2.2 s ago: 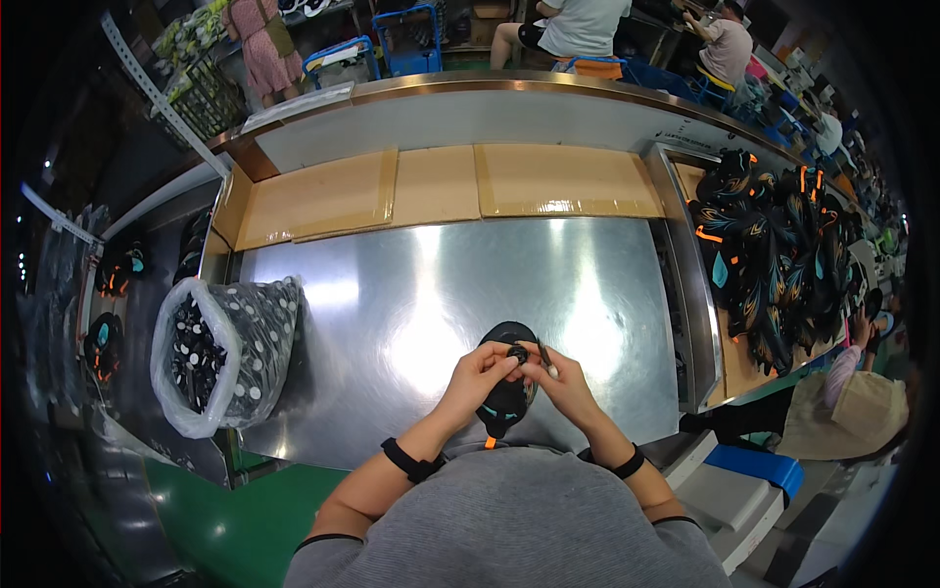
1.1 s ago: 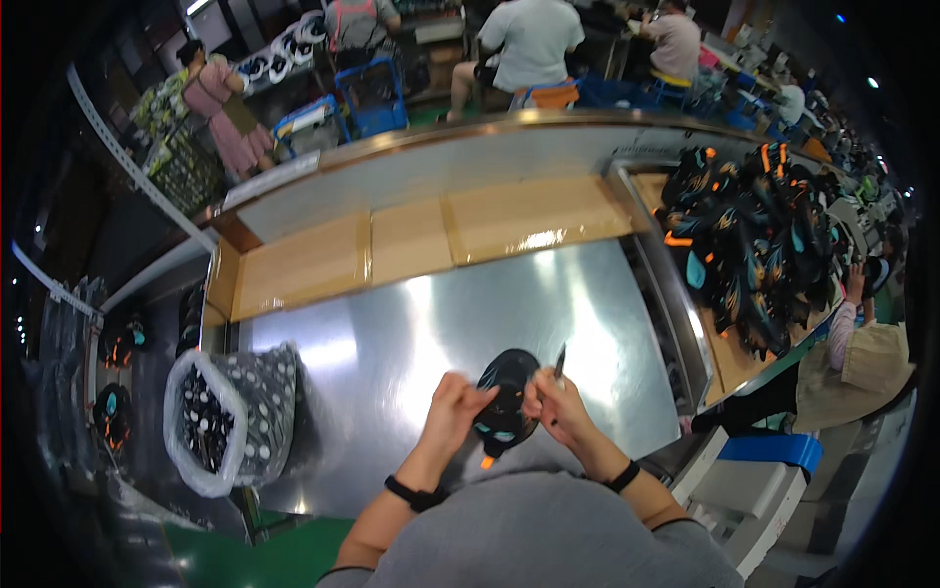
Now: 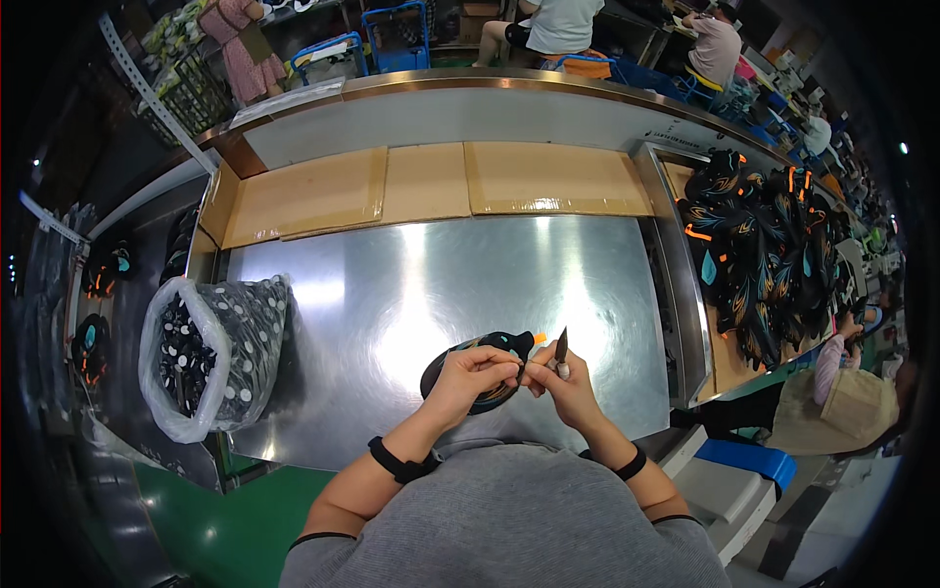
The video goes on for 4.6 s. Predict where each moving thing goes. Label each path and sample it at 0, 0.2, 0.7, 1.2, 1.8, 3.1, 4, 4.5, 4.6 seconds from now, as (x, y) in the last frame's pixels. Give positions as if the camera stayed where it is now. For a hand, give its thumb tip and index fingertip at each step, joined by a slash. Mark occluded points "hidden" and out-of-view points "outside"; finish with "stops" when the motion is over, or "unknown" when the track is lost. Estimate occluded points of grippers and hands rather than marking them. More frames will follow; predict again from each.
black shoe with teal and orange trim: (477, 373) (477, 378) (453, 375) (492, 402) (468, 386) (461, 406) (422, 410) (361, 301) (359, 302)
small needle-nose pliers: (562, 354) (548, 364) (535, 375) (535, 364) (532, 376) (526, 374) (501, 371) (603, 258) (611, 222)
left hand: (512, 366)/(518, 362) (510, 364)/(513, 363) (506, 375)/(502, 379) (497, 368)/(498, 384) (471, 334)/(481, 341) (495, 377)/(494, 382) (461, 371)/(460, 382) (413, 367)/(407, 330) (396, 377)/(386, 339)
right hand: (533, 366)/(533, 367) (529, 373)/(535, 367) (528, 400)/(522, 363) (543, 368)/(551, 366) (503, 375)/(505, 368) (513, 399)/(509, 364) (499, 383)/(493, 372) (598, 269)/(600, 246) (606, 232)/(609, 208)

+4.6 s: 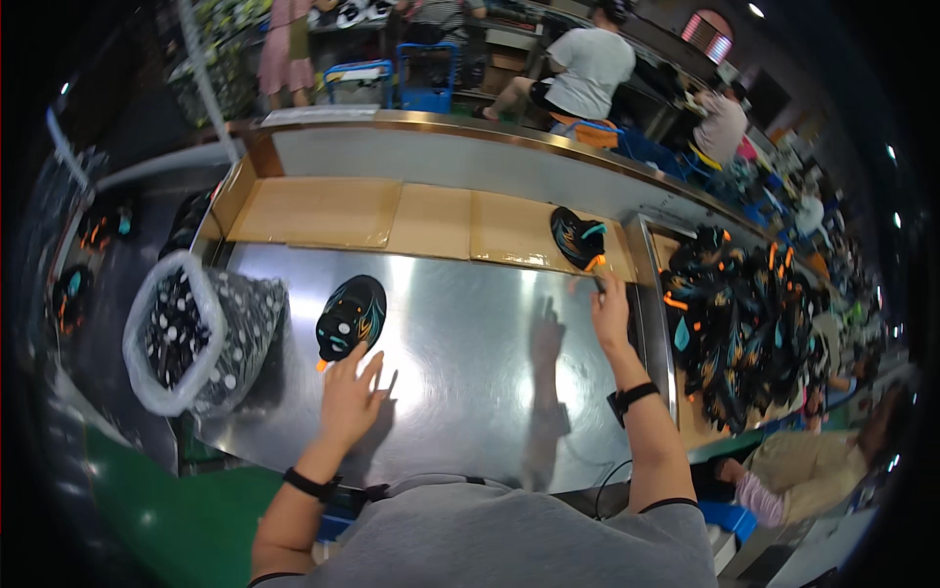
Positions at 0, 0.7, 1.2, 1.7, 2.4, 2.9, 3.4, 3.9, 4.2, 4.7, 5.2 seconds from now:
black shoe with teal and orange trim: (577, 238) (522, 309) (469, 372) (442, 385) (395, 408) (386, 429) (407, 455) stops
small needle-nose pliers: (601, 284) (555, 372) (512, 441) (474, 453) (421, 467) (426, 489) (445, 484) (468, 477) (452, 478) (438, 475) (464, 437)
round black lace dial: hidden hidden hidden hidden hidden hidden hidden (407, 456) (396, 452) (400, 451) (434, 433)
blue stool with cardboard seat: hidden (320, 560) hidden hidden (276, 518) hidden hidden hidden hidden hidden hidden
left hand: (381, 395)/(379, 357) (374, 547)/(366, 527) (440, 467)/(446, 455) (454, 452)/(460, 447) (221, 359)/(222, 351) (180, 316)/(176, 296) (328, 416)/(325, 385) (401, 458)/(414, 444) (392, 458)/(410, 440) (396, 460)/(413, 426) (362, 469)/(381, 464)
right hand: (595, 292)/(601, 271) (572, 327)/(560, 315) (517, 445)/(503, 419) (473, 456)/(460, 433) (419, 465)/(409, 450) (435, 485)/(414, 472) (429, 435)/(426, 430) (434, 465)/(434, 461) (422, 465)/(422, 464) (414, 463)/(418, 461) (437, 435)/(438, 431)

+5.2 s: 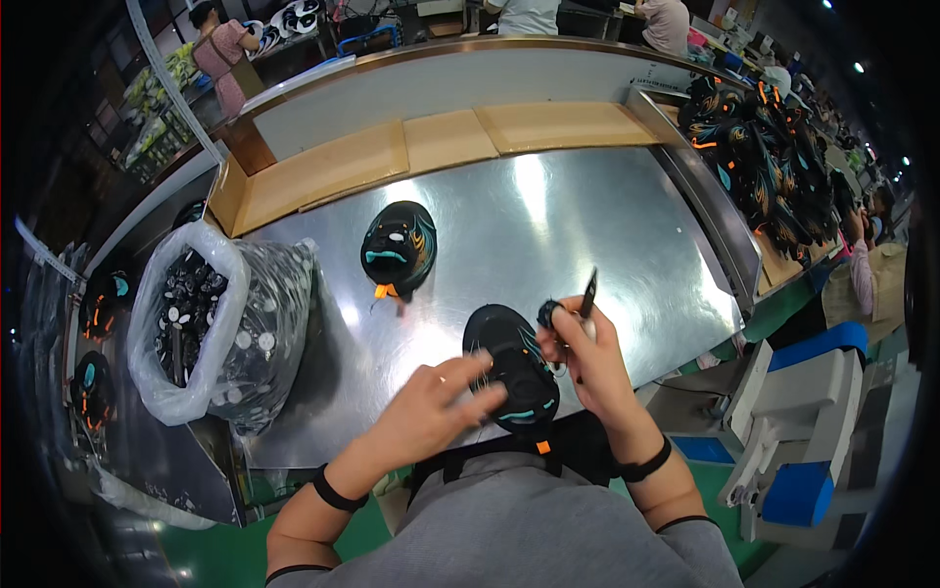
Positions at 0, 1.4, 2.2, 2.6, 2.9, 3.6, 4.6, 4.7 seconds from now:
black shoe with teal and orange trim: (511, 369) (511, 369) (511, 369) (511, 369) (511, 369) (511, 369) (522, 395) (520, 395)
small needle-nose pliers: (589, 303) (586, 326) (631, 309) (612, 304) (630, 309) (585, 356) stops
round black lace dial: (551, 315) (537, 362) hidden hidden hidden hidden hidden hidden
left hand: (473, 408)/(502, 379) (531, 373)/(529, 359) (542, 330)/(552, 332) (494, 329)/(507, 312) (517, 341)/(517, 336) (525, 358)/(527, 357) (538, 364)/(540, 382) (530, 368)/(532, 385)
right hand: (557, 313)/(553, 313) (550, 345)/(547, 342) (614, 312)/(594, 318) (590, 306)/(574, 311) (604, 313)/(590, 310) (554, 364)/(557, 359) (593, 359)/(595, 352) (592, 356)/(594, 350)

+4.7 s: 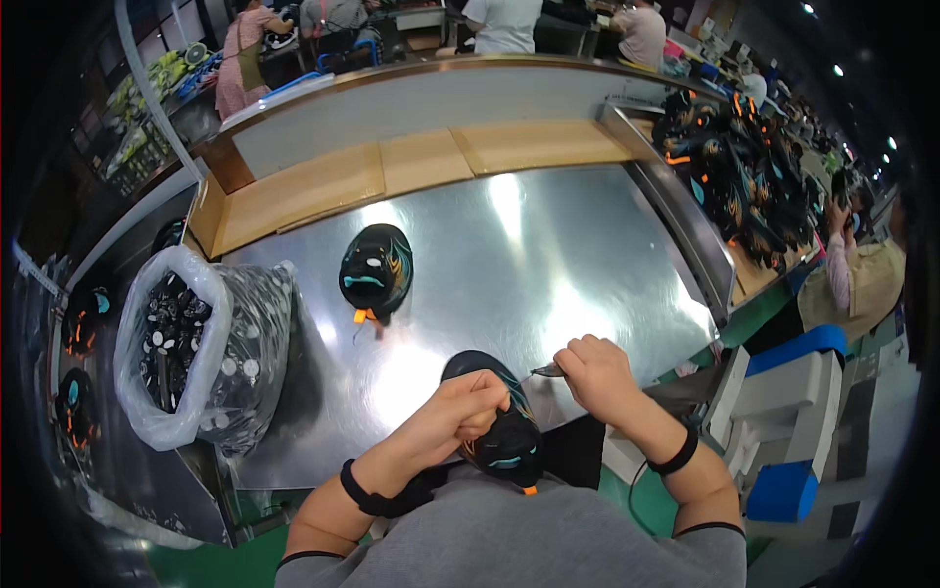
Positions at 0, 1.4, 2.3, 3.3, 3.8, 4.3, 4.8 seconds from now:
black shoe with teal and orange trim: (493, 416) (448, 392) (466, 404) (460, 366) (460, 366) (460, 366) (476, 315)
small needle-nose pliers: (552, 370) (557, 371) (536, 391) (587, 321) (585, 330) (582, 345) (582, 345)
dark lighter with brass tip: (163, 378) (163, 378) (163, 378) (163, 378) (148, 358) (475, 405) (502, 331)
left hand: (502, 391)/(505, 407) (496, 394)/(505, 387) (505, 397)/(500, 398) (460, 400)/(464, 364) (160, 380)/(145, 366) (465, 392)/(468, 336) (392, 285)/(412, 267)
right hand: (563, 374)/(565, 368) (522, 390)/(524, 386) (538, 414)/(524, 369) (589, 334)/(596, 311) (574, 312)/(583, 284) (499, 387)/(469, 358) (506, 354)/(500, 340)

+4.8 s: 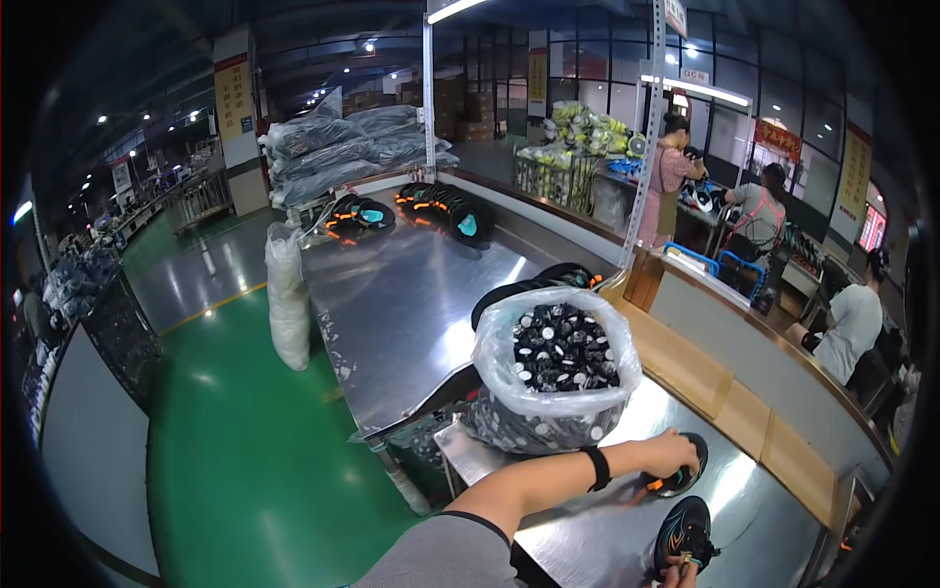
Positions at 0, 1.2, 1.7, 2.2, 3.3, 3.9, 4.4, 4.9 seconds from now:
black shoe with teal and orange trim: (676, 465) (706, 542) stops
black shoe with teal and orange trim: (683, 538) (625, 555) (627, 550) (629, 548) (625, 551) stops
dark lighter with brass tip: (686, 560) outside (690, 579) (685, 573) (670, 582) stops
round black lace dial: hidden (668, 549) (660, 571) stops
left hand: (674, 473)/(692, 476) (664, 547)/(670, 555) (658, 566)/(660, 578) (661, 566)/(652, 579) (660, 578)/(653, 585) stops
right hand: (672, 573)/(677, 563) outside/(652, 579) (690, 577)/(680, 568) (706, 564)/(671, 566) (693, 567)/(679, 564) stops

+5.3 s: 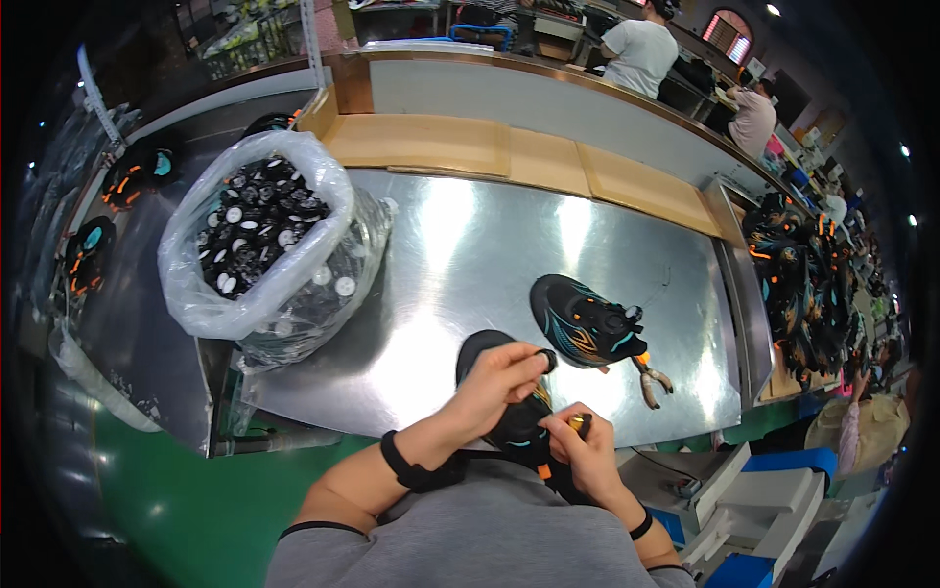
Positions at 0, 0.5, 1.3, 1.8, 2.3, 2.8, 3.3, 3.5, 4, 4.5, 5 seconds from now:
black shoe with teal and orange trim: (586, 322) (586, 322) (586, 322) (586, 322) (586, 322) (586, 322) (586, 322) (586, 322) (434, 354) (514, 380) (513, 386)
black shoe with teal and orange trim: (504, 394) (516, 405) (533, 388) (520, 393) (533, 396) (120, 311) hidden hidden hidden hidden hidden
black shoe with teal and orange trim: hidden hidden (446, 206) (446, 206) (446, 206) (446, 206) (446, 206) (446, 206) (523, 258) (575, 287) (575, 287)
dark lighter with brass tip: (579, 425) (572, 400) (572, 420) (550, 426) (637, 375) (705, 324) (586, 346) (506, 241) (543, 261) (562, 355) (562, 371)
round black lace dial: (634, 313) (634, 313) (634, 313) (634, 313) (634, 313) (634, 313) (634, 313) (634, 313) (597, 369) (557, 419) (549, 405)
round black lace dial: (546, 360) (547, 371) (549, 387) hidden hidden hidden hidden hidden hidden hidden hidden
left hand: (542, 362)/(551, 367) (556, 348)/(558, 345) (540, 384)/(542, 393) (533, 425)/(531, 397) (534, 447)/(542, 371) (100, 289)/(92, 282) (219, 213)/(213, 205) (175, 227)/(166, 209) (490, 392)/(480, 340) (543, 433)/(553, 403) (559, 421)/(567, 399)
right hand: (553, 420)/(548, 422) (544, 397)/(537, 391) (560, 427)/(565, 403) (545, 423)/(547, 407) (562, 390)/(566, 370) (683, 314)/(692, 299) (561, 343)/(562, 332) (510, 238)/(488, 209) (547, 260)/(548, 242) (546, 354)/(544, 339) (550, 368)/(548, 355)

